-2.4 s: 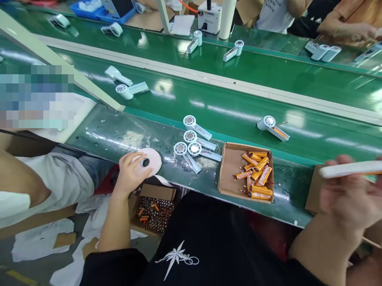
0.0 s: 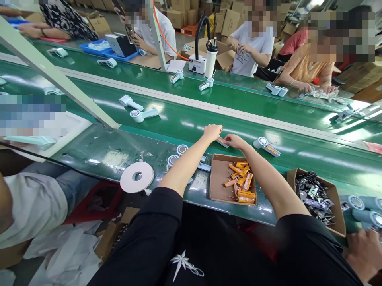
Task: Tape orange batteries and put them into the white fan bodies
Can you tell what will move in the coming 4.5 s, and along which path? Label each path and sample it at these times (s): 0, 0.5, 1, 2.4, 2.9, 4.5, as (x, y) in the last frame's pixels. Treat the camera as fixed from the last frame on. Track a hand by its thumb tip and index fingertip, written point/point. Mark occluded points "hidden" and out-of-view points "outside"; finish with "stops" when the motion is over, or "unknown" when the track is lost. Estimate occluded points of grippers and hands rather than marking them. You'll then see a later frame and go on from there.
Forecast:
white tape roll: (137, 176) (137, 176) (130, 179) (157, 149) (165, 158) (134, 172)
orange battery: (223, 141) (261, 149) stops
orange battery: hidden hidden hidden hidden (218, 165) (267, 169)
white fan body: (220, 140) (256, 146) stops
left hand: (218, 132)/(219, 132) (185, 157)/(185, 154) (142, 192)/(142, 175) (157, 164)/(158, 151) (163, 170)/(167, 161) (145, 176)/(140, 164)

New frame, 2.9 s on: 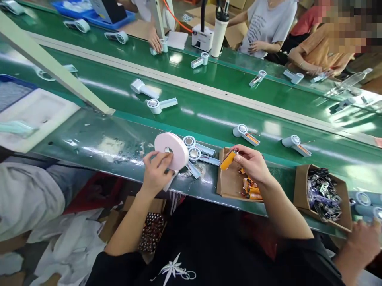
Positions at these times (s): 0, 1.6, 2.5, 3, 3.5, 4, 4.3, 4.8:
white tape roll: (171, 151) (136, 166) (135, 166) (135, 166) (132, 166) (153, 173) (144, 166) (175, 160)
orange battery: (228, 160) (282, 167) (235, 126) (234, 126) (234, 127) (248, 135) stops
white fan body: (197, 145) (197, 145) (221, 131) (223, 131) (228, 126) (240, 131) stops
left hand: (168, 164)/(173, 154) (149, 171)/(143, 157) (219, 131)/(219, 131) (229, 125)/(228, 126) (146, 178)/(143, 164) (150, 192)/(152, 178) (154, 182)/(151, 173) (188, 176)/(183, 163)
right hand: (233, 156)/(230, 149) (277, 165)/(292, 156) (237, 127)/(238, 119) (224, 136)/(224, 132) (232, 132)/(231, 132) (207, 199)/(203, 175) (180, 219)/(181, 224) (241, 165)/(241, 166)

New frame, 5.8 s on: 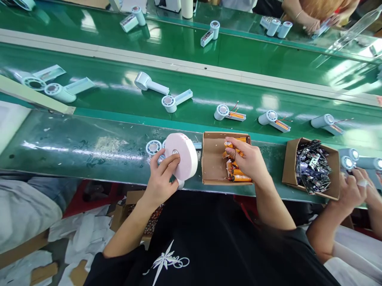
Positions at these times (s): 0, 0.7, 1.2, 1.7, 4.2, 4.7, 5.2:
white tape roll: (180, 156) (187, 160) (186, 169) (121, 155) (109, 163) (142, 167) hidden
orange battery: (234, 145) (216, 157) (220, 150) (275, 153) (225, 115) stops
left hand: (174, 173)/(182, 159) (180, 172)/(193, 164) (195, 184)/(198, 175) (152, 143)/(158, 135) (116, 178)/(111, 169) (129, 178)/(139, 176) unknown
right hand: (228, 149)/(225, 140) (215, 163)/(217, 151) (222, 147)/(220, 140) (268, 155)/(286, 145) (198, 187)/(192, 164) (166, 205)/(166, 187) (221, 162)/(207, 161)

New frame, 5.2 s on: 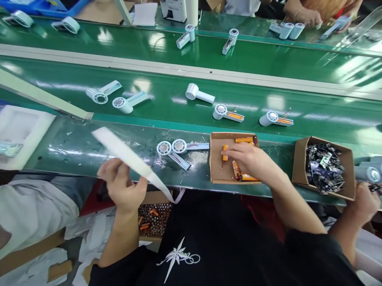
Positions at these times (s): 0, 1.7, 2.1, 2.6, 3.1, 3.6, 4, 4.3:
white tape roll: hidden (136, 165) (115, 165) (115, 165) (115, 165) (115, 165) (119, 176) (140, 174)
orange battery: (225, 153) (346, 149) (286, 153) (236, 116) (201, 111) (208, 114) (214, 117) (235, 119)
white fan body: (188, 146) (188, 146) (193, 146) (197, 126) (200, 115) (199, 109) (207, 113) (228, 116)
right hand: (228, 161)/(215, 160) (350, 145)/(347, 135) (287, 156)/(301, 146) (245, 113)/(247, 102) (202, 116)/(201, 109) (202, 117)/(202, 116) (208, 128)/(205, 122) (223, 157)/(223, 157)

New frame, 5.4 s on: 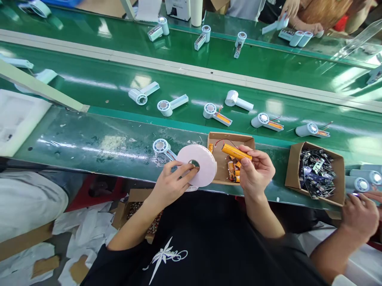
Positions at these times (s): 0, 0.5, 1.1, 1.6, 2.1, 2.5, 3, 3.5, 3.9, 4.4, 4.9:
white tape roll: (196, 165) (195, 162) (189, 154) (126, 163) (125, 162) (125, 162) (125, 162) (125, 162) (125, 162) (118, 164) (138, 155)
orange battery: (236, 153) (220, 168) (227, 152) (295, 158) (320, 196) (302, 157) (260, 119) (249, 123) (267, 125) (290, 128) (290, 128)
white fan body: (238, 100) (238, 100) (238, 100) (238, 100) (263, 104) (259, 121) (257, 125) (251, 122) (256, 118) (286, 121) (286, 121)
left hand: (189, 174)/(197, 169) (188, 171)/(198, 167) (210, 169)/(200, 159) (128, 167)/(122, 154) (257, 104)/(254, 97) (244, 122)/(244, 120) (250, 124)/(247, 122) unknown
right hand: (241, 158)/(247, 154) (218, 178)/(224, 165) (216, 152)/(223, 140) (282, 159)/(317, 157) (336, 205)/(359, 214) (326, 162)/(344, 152) (264, 124)/(264, 114) (255, 127)/(253, 119) (255, 126)/(253, 123) (257, 139)/(254, 135) (170, 212)/(176, 213)

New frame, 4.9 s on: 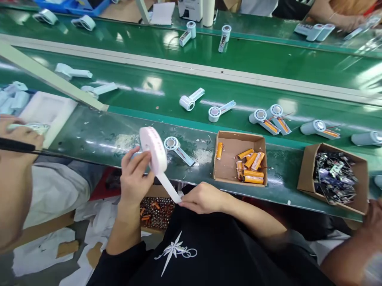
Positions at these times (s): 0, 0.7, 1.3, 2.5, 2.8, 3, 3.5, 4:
white tape roll: (153, 150) (191, 152) (196, 155) (194, 154) (135, 155) (130, 158) stops
orange battery: (219, 150) (220, 148) (233, 152) (230, 152) (307, 137) (301, 159) (320, 176) (260, 118)
white fan body: (221, 110) (221, 110) (221, 110) (221, 110) (221, 110) (221, 110) (254, 125) (257, 125)
left hand: (156, 165)/(157, 156) (184, 165)/(191, 157) (187, 168)/(199, 159) (214, 169)/(203, 156) (152, 166)/(142, 157) (178, 147)/(176, 138) (242, 125)/(246, 125) (254, 116)/(253, 115)
right hand: (181, 206)/(186, 208) (219, 155)/(219, 153) (232, 161)/(230, 148) (224, 148)/(236, 143) (289, 142)/(327, 129) (292, 161)/(318, 151) (316, 177)/(334, 170) (260, 121)/(259, 114)

